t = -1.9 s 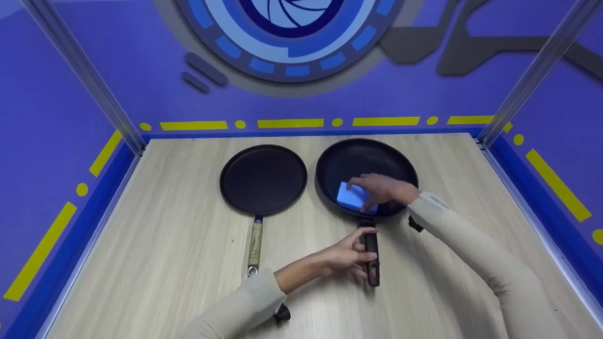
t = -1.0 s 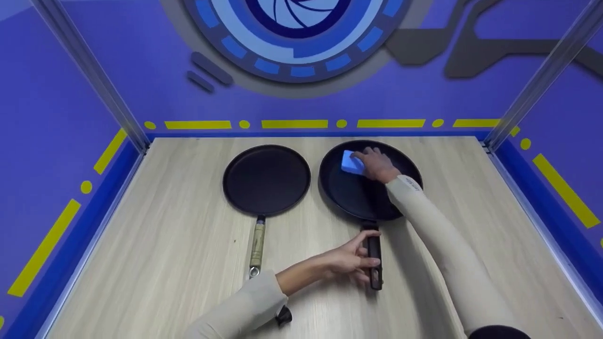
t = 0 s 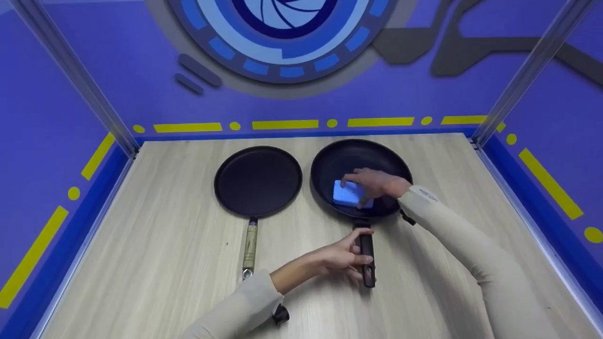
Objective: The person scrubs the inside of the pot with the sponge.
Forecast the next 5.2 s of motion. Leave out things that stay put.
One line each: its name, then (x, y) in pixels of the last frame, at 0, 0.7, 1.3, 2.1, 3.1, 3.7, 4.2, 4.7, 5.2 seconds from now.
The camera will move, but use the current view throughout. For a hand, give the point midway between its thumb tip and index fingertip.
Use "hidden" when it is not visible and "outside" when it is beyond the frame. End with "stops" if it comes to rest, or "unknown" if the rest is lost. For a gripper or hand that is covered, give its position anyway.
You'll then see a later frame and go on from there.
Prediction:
blue sponge: (352, 195) (354, 167) (355, 199) (359, 169) (369, 196) (346, 195) (373, 192) (379, 167) (363, 163)
right hand: (354, 201) (356, 172) (358, 205) (360, 175) (369, 200) (347, 199) (373, 194) (379, 172) (366, 167)

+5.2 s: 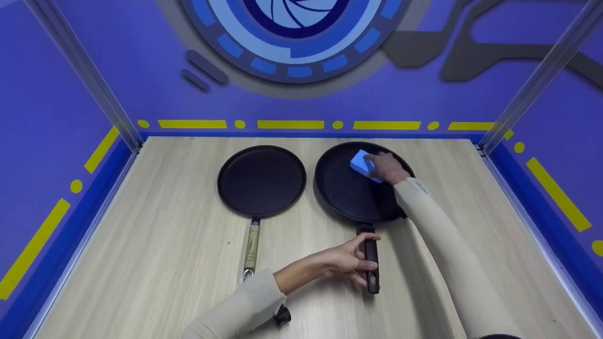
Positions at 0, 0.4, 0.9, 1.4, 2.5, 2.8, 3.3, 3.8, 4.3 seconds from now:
blue sponge: (367, 166) (374, 184) (365, 207) (372, 172) (342, 193) (340, 179) (352, 164) (382, 177) (374, 199)
right hand: (370, 170) (374, 189) (368, 212) (373, 177) (341, 196) (339, 182) (351, 167) (381, 179) (370, 196)

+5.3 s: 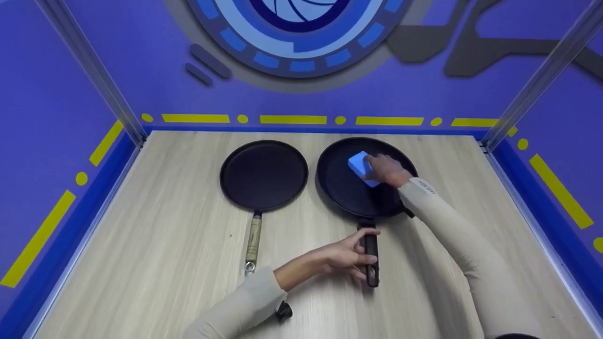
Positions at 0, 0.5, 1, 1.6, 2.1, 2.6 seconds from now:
blue sponge: (366, 169) (369, 184) (353, 194) (372, 182) (425, 175) (448, 194)
right hand: (367, 173) (370, 188) (354, 200) (377, 186) (431, 179) (454, 198)

